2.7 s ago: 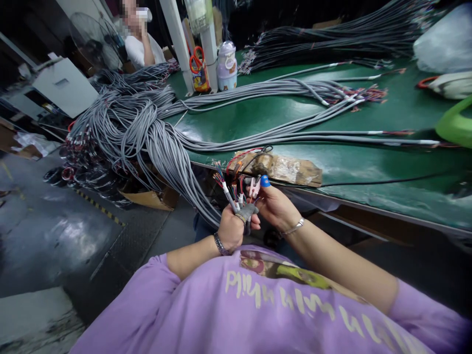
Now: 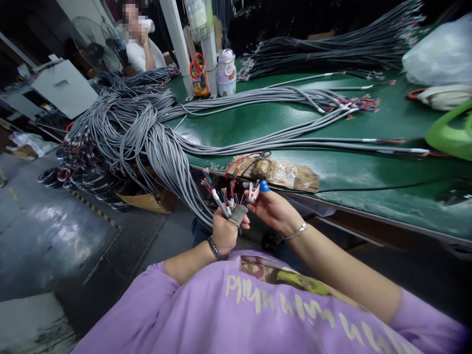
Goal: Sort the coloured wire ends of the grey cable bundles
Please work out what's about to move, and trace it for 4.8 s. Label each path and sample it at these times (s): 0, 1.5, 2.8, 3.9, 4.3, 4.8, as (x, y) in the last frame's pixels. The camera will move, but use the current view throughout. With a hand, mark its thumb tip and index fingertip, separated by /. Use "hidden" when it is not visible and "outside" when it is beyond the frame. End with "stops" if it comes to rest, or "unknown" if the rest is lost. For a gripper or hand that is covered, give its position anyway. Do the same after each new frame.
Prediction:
left hand: (244, 206)/(243, 213) (241, 206)/(242, 214) (248, 207)/(252, 216) (247, 210)/(252, 217) (254, 218)/(254, 223) (250, 223)/(258, 219)
right hand: (257, 179)/(252, 189) (257, 182)/(251, 188) (264, 186)/(253, 200) (269, 188)/(258, 200) (254, 216)/(251, 215) (260, 216)/(259, 217)

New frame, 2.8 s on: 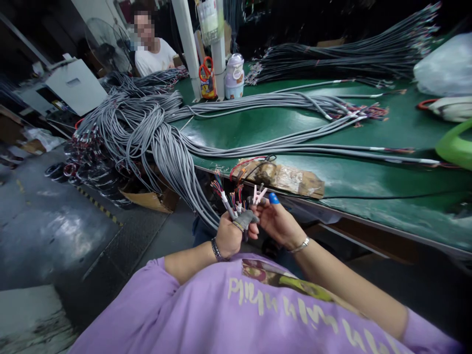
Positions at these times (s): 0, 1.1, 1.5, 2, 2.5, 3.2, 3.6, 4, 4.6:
left hand: (252, 210)/(255, 219) (251, 213)/(255, 220) (257, 221)/(257, 226) (253, 225)/(261, 222) (259, 227)/(259, 221) (249, 219)/(244, 226) (249, 220)/(243, 226) (253, 223)/(245, 228) (248, 217)/(244, 226)
right hand: (269, 190)/(257, 203) (273, 191)/(262, 203) (258, 219)/(254, 218) (263, 219)/(262, 220) (254, 230)/(255, 233) (248, 218)/(253, 221) (247, 218)/(249, 217) (247, 215)/(250, 221) (248, 216)/(252, 220)

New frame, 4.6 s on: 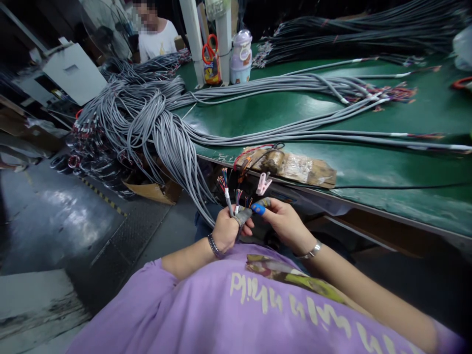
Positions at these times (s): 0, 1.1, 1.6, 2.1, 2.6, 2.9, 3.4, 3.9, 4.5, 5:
left hand: (252, 208)/(247, 216) (250, 209)/(243, 215) (261, 205)/(253, 210) (258, 205)/(255, 208) (257, 203)/(254, 209) (258, 208)/(250, 216) (260, 201)/(253, 209) (260, 201)/(254, 208) (260, 199)/(251, 206) (257, 204)/(248, 211)
right hand: (252, 206)/(255, 210) (272, 189)/(265, 201) (272, 176)/(260, 191) (271, 173)/(259, 186) (276, 172)/(259, 186) (272, 175)/(260, 186) (270, 173)/(260, 183) stops

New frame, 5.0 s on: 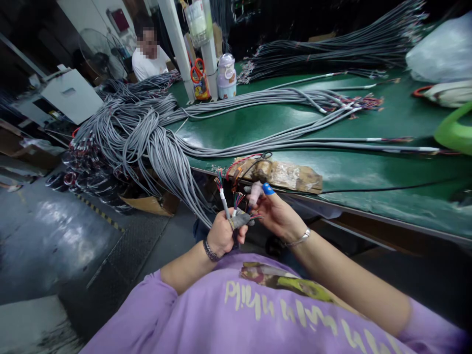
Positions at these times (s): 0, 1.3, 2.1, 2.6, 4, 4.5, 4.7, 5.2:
right hand: (262, 184)/(254, 192) (258, 186)/(252, 195) (258, 185)/(252, 193) (263, 183)/(253, 192) (247, 214)/(253, 218) (263, 189)/(253, 201) (260, 190)/(254, 201) (262, 184)/(253, 197)

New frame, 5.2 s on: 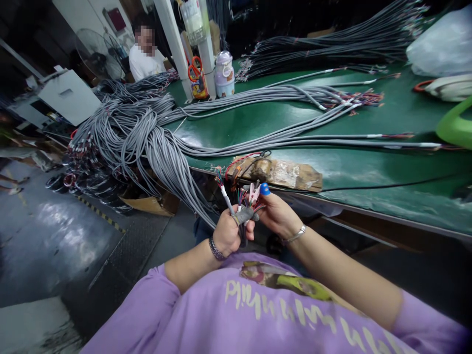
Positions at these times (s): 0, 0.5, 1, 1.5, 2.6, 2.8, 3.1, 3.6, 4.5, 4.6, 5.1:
left hand: (252, 208)/(248, 218) (253, 210)/(248, 219) (255, 211)/(252, 219) (254, 210)/(251, 218) (251, 210)/(248, 217) (249, 210)/(248, 218) (248, 214)/(245, 223) (257, 223)/(252, 229) (241, 215)/(242, 221) (241, 215)/(242, 221) (253, 210)/(252, 217)
right hand: (261, 183)/(252, 196) (263, 181)/(253, 192) (264, 183)/(253, 197) (263, 180)/(250, 193) (261, 181)/(251, 191) (266, 182)/(251, 194) (259, 204)/(251, 211) (250, 218)/(252, 219) (259, 211)/(262, 218) (263, 203)/(262, 211) (261, 185)/(255, 201)

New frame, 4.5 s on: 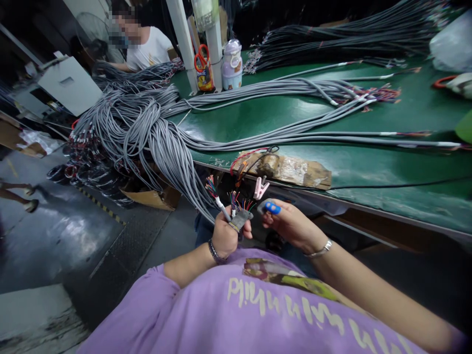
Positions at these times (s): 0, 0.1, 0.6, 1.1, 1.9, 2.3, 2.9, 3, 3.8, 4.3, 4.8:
left hand: (246, 211)/(246, 217) (247, 210)/(247, 217) (259, 206)/(257, 213) (261, 207)/(257, 214) (258, 213)/(254, 219) (264, 220)/(254, 226) (259, 221)/(253, 226) (253, 218)/(249, 224) (257, 204)/(254, 209) (255, 207)/(251, 214) (261, 221)/(252, 226)
right hand: (265, 206)/(268, 214) (269, 199)/(268, 207) (268, 181)/(260, 196) (269, 175)/(254, 190) (271, 190)/(258, 202) (253, 213)/(258, 215) (276, 193)/(283, 199) (271, 195)/(276, 200) (267, 173)/(255, 185) (276, 178)/(256, 196) (253, 211)/(257, 215)

